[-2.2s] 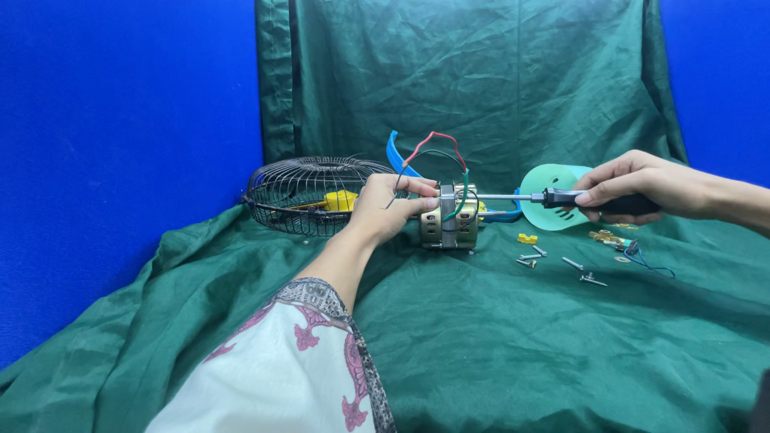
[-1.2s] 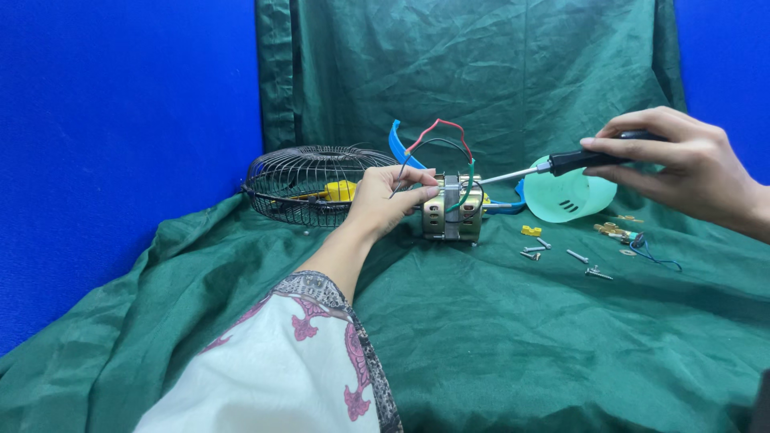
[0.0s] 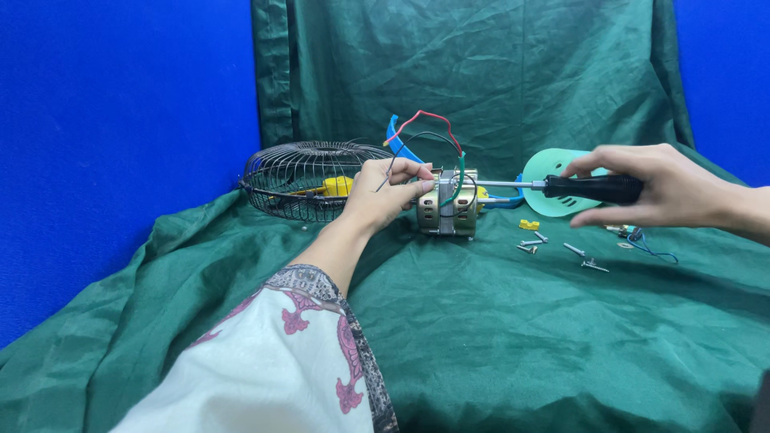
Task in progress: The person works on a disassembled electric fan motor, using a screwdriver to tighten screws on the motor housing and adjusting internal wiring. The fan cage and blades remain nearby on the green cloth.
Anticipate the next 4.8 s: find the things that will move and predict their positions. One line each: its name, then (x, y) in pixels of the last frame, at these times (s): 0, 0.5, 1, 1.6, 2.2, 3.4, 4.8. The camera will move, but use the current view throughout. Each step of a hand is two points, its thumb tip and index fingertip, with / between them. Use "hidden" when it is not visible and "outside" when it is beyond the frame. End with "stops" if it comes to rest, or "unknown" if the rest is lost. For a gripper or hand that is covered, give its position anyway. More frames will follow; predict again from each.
black-handled screwdriver: (562, 186) (561, 188) (567, 190) (565, 180) (566, 182) (561, 167) (559, 166)
right hand: (594, 225)/(574, 178) (594, 184)/(572, 187) (608, 213)/(591, 189) (612, 209)/(594, 184) (617, 207)/(601, 170) (604, 181)/(595, 148) (611, 182)/(601, 150)

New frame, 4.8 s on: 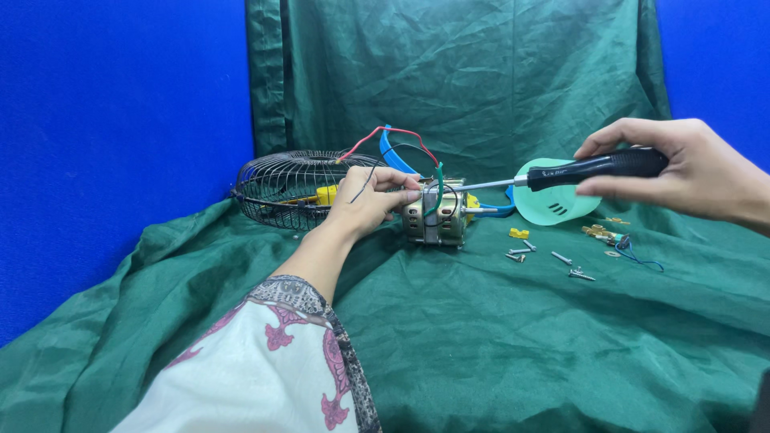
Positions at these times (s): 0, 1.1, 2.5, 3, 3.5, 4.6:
right hand: (598, 193)/(588, 161) (599, 199)/(584, 160) (591, 220)/(589, 165) (593, 218)/(593, 177) (598, 191)/(580, 179) (593, 182)/(585, 166)

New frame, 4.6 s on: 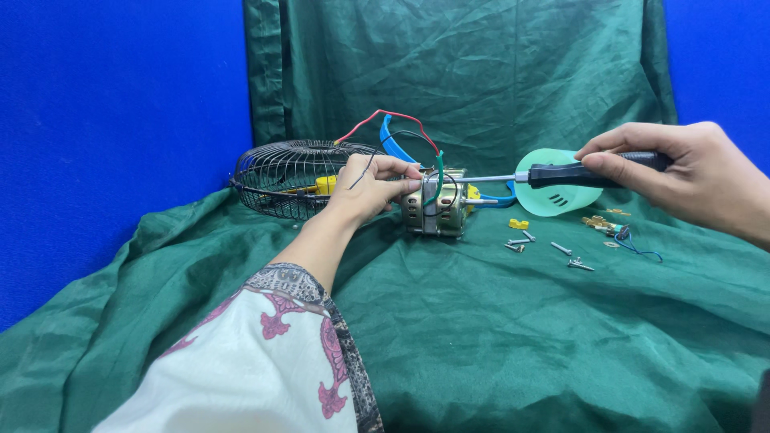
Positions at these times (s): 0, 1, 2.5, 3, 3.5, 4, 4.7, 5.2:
right hand: (598, 171)/(590, 155) (599, 187)/(586, 156) (586, 216)/(577, 178) (579, 206)/(578, 174) (583, 202)/(585, 164) (584, 213)/(583, 169) (585, 208)/(579, 170) (577, 216)/(579, 166)

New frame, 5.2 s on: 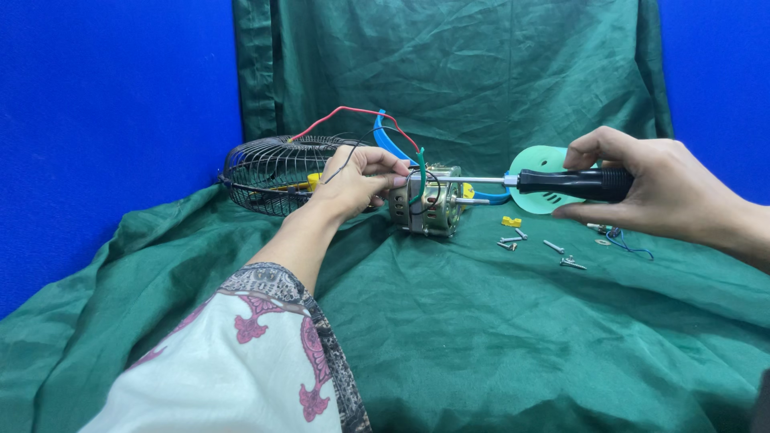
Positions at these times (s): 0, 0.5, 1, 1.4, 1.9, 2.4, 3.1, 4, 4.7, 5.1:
right hand: (570, 215)/(572, 165) (566, 200)/(561, 174) (574, 185)/(563, 154) (580, 210)/(556, 171) (573, 214)/(563, 167) (572, 188)/(560, 166) (575, 194)/(573, 158) (579, 192)/(564, 163) (569, 201)/(563, 168) (580, 187)/(562, 163)

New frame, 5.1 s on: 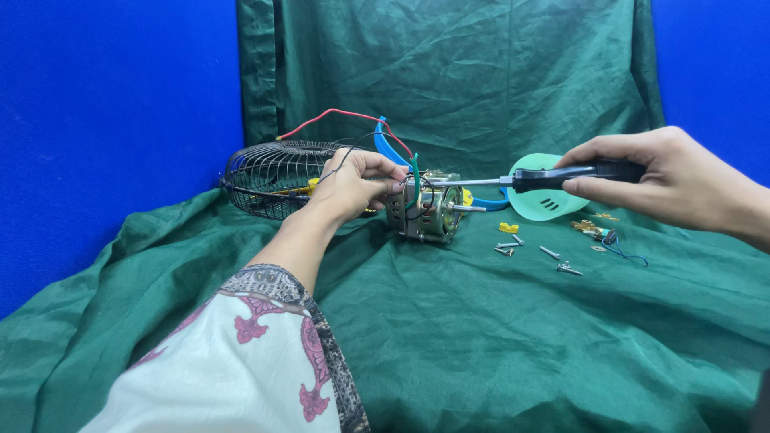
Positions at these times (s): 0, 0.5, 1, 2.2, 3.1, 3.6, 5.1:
right hand: (580, 193)/(562, 170) (572, 195)/(559, 172) (566, 196)/(562, 169) (566, 195)/(558, 171) (560, 202)/(557, 174) (577, 217)/(564, 176) (579, 199)/(563, 161)

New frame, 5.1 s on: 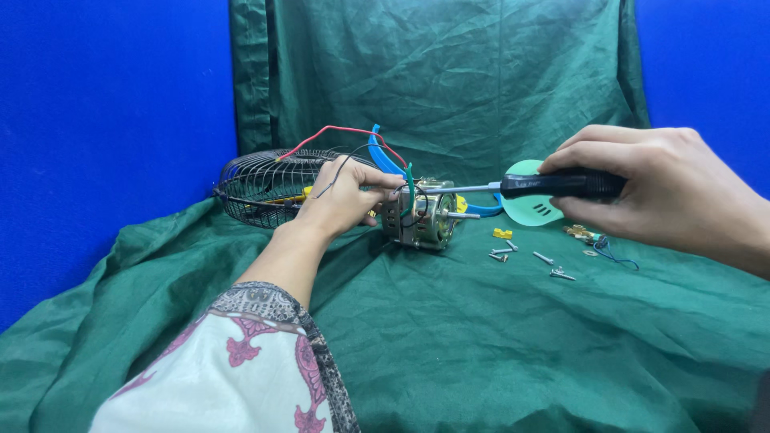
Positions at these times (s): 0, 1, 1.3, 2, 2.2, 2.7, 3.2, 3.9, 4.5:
black-handled screwdriver: (522, 185) (518, 207) (522, 200) (518, 204) (528, 193) (520, 211) (521, 196) (581, 170) (555, 228)
left hand: (391, 194)/(401, 180) (398, 236)/(404, 186) (396, 236)/(414, 199) (397, 218)/(409, 188) (400, 220)/(409, 179) (407, 227)/(405, 179) (405, 228)/(403, 181) (403, 201)/(412, 169) (472, 190)/(427, 203)
right hand: (565, 206)/(548, 170) (535, 208)/(525, 205) (554, 227)/(528, 178) (526, 217)/(518, 207) (560, 216)/(549, 192) (523, 215)/(511, 212) (535, 220)/(527, 194) (607, 179)/(589, 178) (563, 237)/(559, 225)

